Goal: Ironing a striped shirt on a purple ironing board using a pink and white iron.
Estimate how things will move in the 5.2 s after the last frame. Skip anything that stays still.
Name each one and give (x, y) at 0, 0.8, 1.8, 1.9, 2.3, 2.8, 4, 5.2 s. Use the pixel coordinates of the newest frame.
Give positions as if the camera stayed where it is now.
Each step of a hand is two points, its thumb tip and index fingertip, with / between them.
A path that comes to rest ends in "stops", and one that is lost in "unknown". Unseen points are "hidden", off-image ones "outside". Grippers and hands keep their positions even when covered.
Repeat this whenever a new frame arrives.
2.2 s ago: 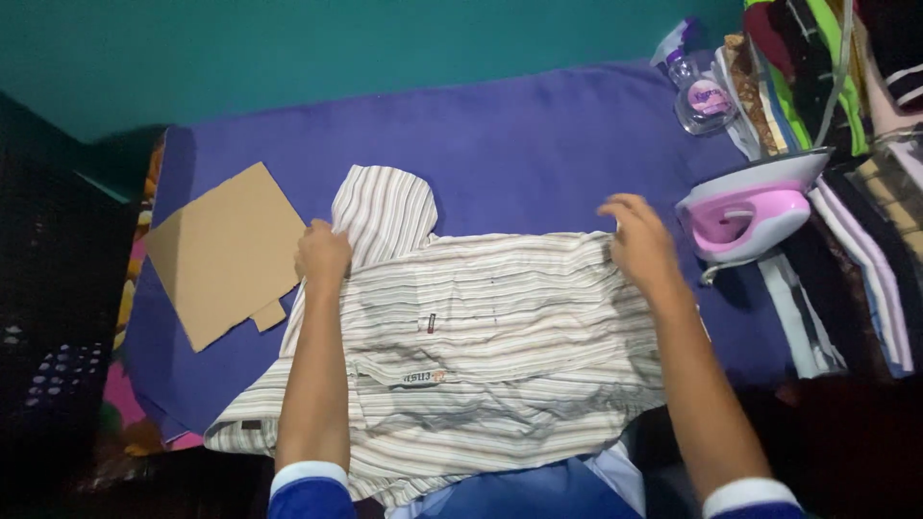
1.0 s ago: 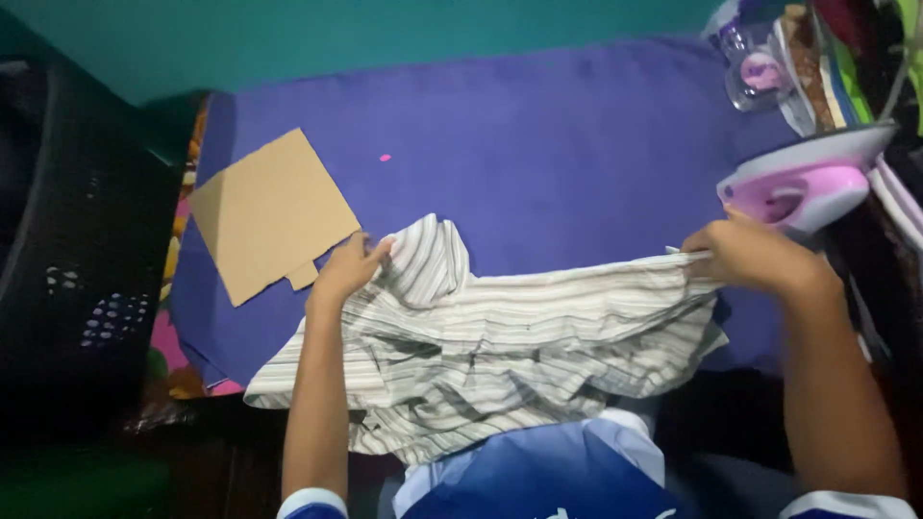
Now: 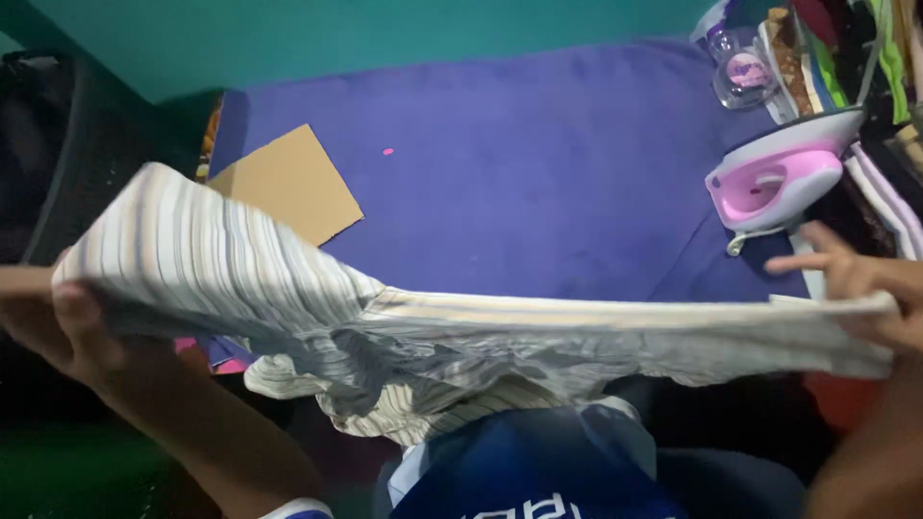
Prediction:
striped shirt: (461, 343) (470, 261) (466, 287) (468, 293) (466, 299) (465, 286) (481, 292) (458, 303)
left hand: (100, 286)/(64, 266) (317, 130)/(308, 131) (229, 361)/(224, 353) (211, 355)/(205, 347) (195, 339)/(191, 332) (349, 252)/(352, 227) (458, 182)/(455, 178) (501, 233)/(500, 205)
right hand: (823, 317)/(827, 311) (605, 109)/(609, 98) (679, 296)/(689, 295) (699, 296)/(708, 295) (701, 334)/(721, 325) (586, 237)/(595, 216) (566, 164)/(567, 161) (594, 237)/(599, 213)

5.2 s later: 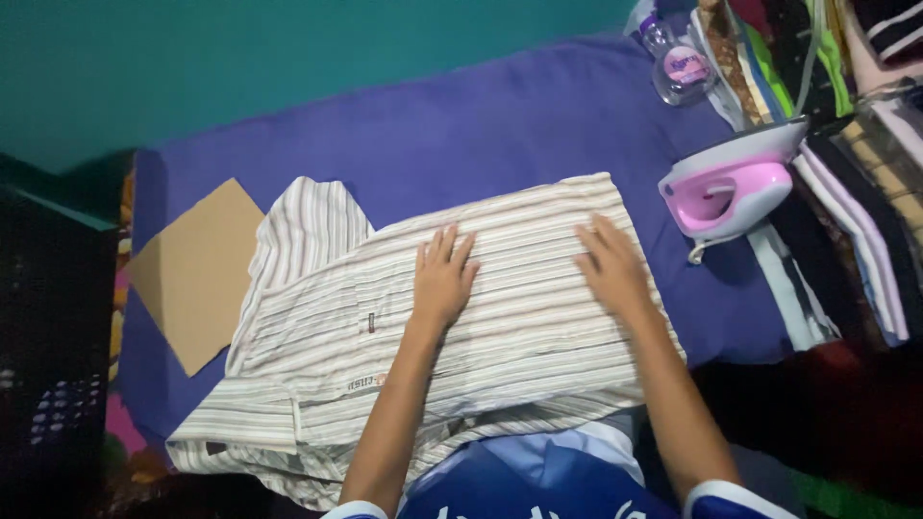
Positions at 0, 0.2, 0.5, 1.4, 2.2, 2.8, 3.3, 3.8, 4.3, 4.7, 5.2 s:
pink and white iron: (731, 187) (731, 187) (728, 169) (516, 288) (495, 293) (467, 273) (431, 284) (414, 297) (420, 300) (431, 306) (447, 299)
left hand: (477, 265)/(471, 234) (442, 280)/(429, 248) (419, 291)/(404, 262) (404, 305)/(397, 278) (384, 309)/(369, 276) (367, 310)/(351, 278) (319, 314)/(305, 286) (313, 317)/(296, 289) (308, 329)/(288, 304) (338, 331)/(321, 300) (352, 279)/(342, 251)
right hand: (578, 257)/(580, 230) (694, 243)/(701, 242) (729, 192)/(788, 175) (490, 299)/(471, 268) (472, 308)/(453, 278) (432, 280)/(421, 249) (391, 295)/(379, 265) (376, 306)/(360, 279) (382, 316)/(365, 286) (392, 315)/(385, 281) (410, 300)/(404, 267)

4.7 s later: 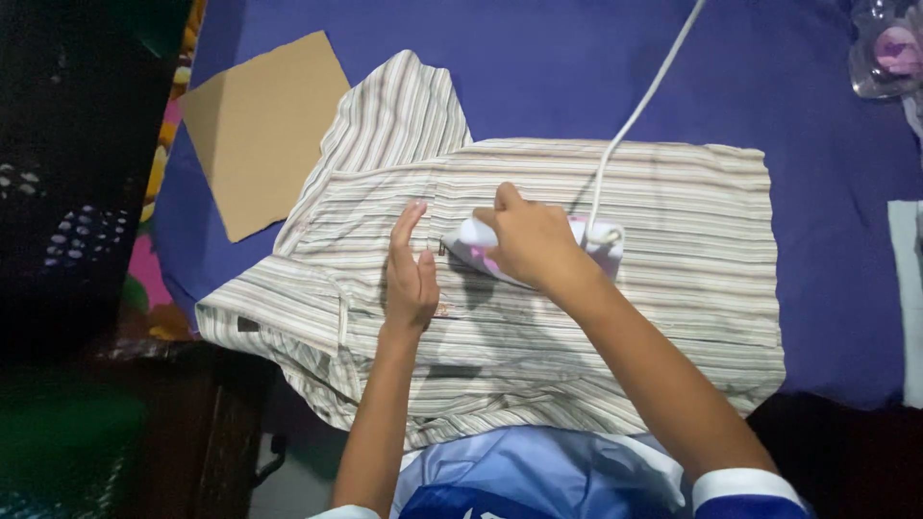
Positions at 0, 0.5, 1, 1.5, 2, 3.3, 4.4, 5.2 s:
striped shirt: (498, 300) (498, 300) (498, 300) (498, 300) (498, 300) (498, 300) (498, 300) (524, 263)
pink and white iron: (534, 249) (551, 246) (672, 272) (571, 296) (750, 287) (795, 238) (786, 192) (696, 152)
left hand: (427, 248)/(419, 209) (451, 197)/(446, 162) (478, 208)/(478, 178) (465, 202)/(475, 179) (499, 232)/(497, 196) (563, 215)/(553, 166) (578, 166)/(560, 124) (534, 114)/(528, 112)
right hand: (484, 247)/(484, 209) (506, 236)/(509, 199) (629, 255)/(637, 212) (520, 326)/(501, 288) (709, 261)/(731, 222) (778, 181)/(815, 156) (788, 126)/(814, 115) (668, 118)/(689, 77)

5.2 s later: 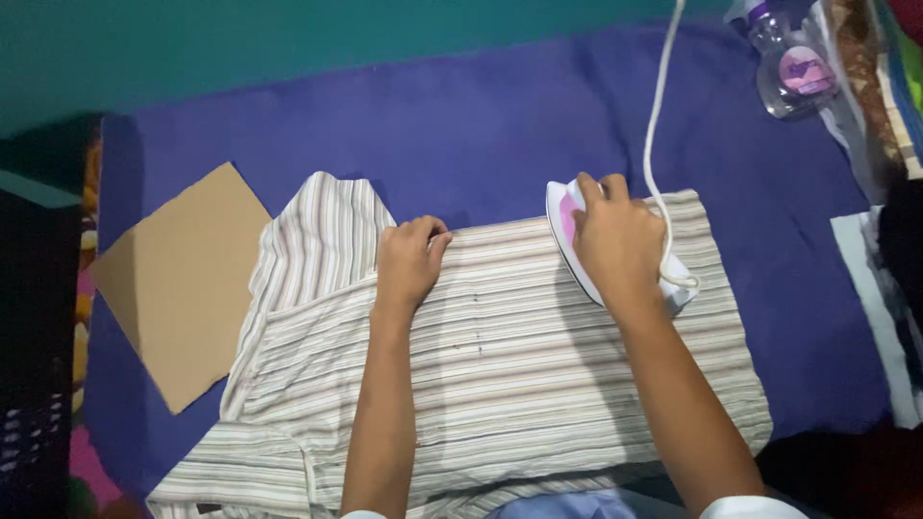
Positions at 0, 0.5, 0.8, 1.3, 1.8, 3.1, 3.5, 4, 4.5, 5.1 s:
pink and white iron: (610, 245) (617, 274) (592, 304) (518, 279) (487, 269) (638, 258) (669, 257) (708, 266) (728, 281) (728, 260)
left hand: (449, 231)/(442, 230) (447, 234)/(440, 226) (442, 240)/(430, 224) (374, 249)/(368, 231) (369, 236)/(362, 233) (424, 248)/(424, 222) (485, 266)/(476, 226) (488, 270)/(476, 226) (484, 267)/(477, 228) (478, 262)/(471, 228)
right hand: (575, 216)/(584, 178) (584, 247)/(589, 209) (554, 282)/(553, 246) (472, 279)/(453, 250) (448, 276)/(422, 252) (592, 236)/(591, 198) (629, 227)/(637, 190) (678, 228)/(696, 192) (695, 246)/(708, 207) (684, 228)/(690, 190)

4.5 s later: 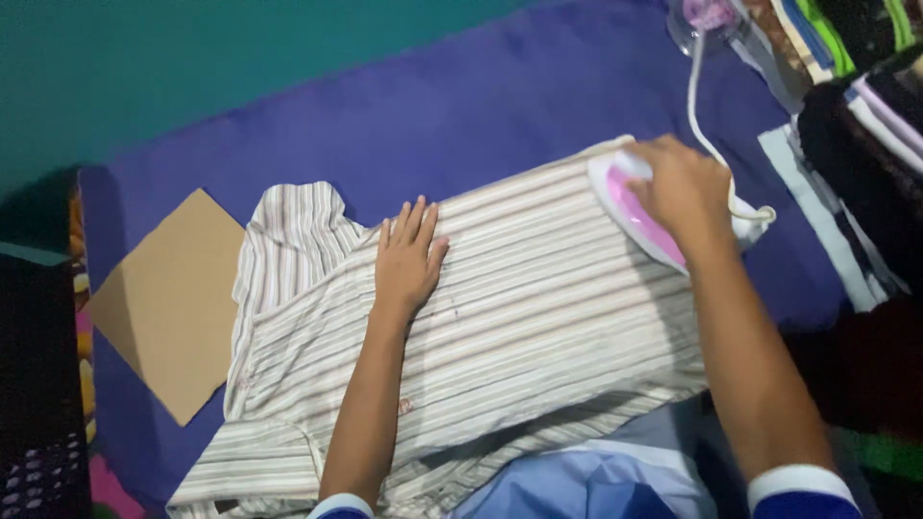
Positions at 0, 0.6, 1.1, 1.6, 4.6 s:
pink and white iron: (663, 206) (659, 187) (664, 260) (718, 293) (580, 304)
left hand: (446, 238)/(434, 205) (440, 236)/(428, 206) (441, 248)/(439, 244) (468, 295)/(452, 261) unknown
right hand: (628, 181)/(632, 143) (615, 166)/(614, 131) (626, 282)/(592, 251) (684, 307)/(656, 272) (539, 303)/(523, 268)

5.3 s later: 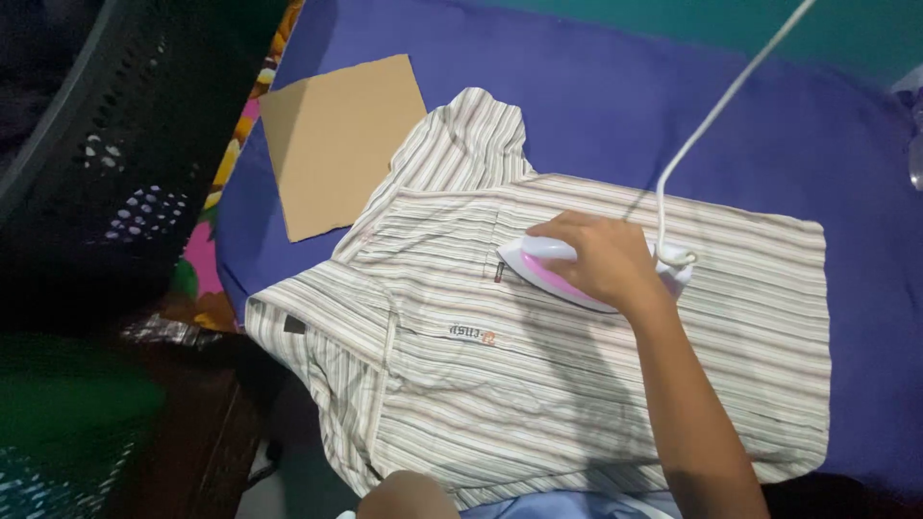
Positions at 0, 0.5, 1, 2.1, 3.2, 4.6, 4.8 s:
striped shirt: (541, 332) (541, 332) (555, 331) (524, 302) (531, 322) (523, 334) (523, 334)
pink and white iron: (591, 270) (542, 253) (497, 243) (508, 218) (478, 223) (453, 238) (440, 248)
brown cardboard sheet: (340, 144) (340, 144) (340, 144) (288, 104) (290, 112) stops
right hand: (542, 268)/(532, 235) (496, 241)/(484, 208) (456, 237)/(441, 207) (472, 213)/(463, 186) (438, 222)/(423, 192) (412, 236)/(399, 209) (399, 263)/(380, 235)

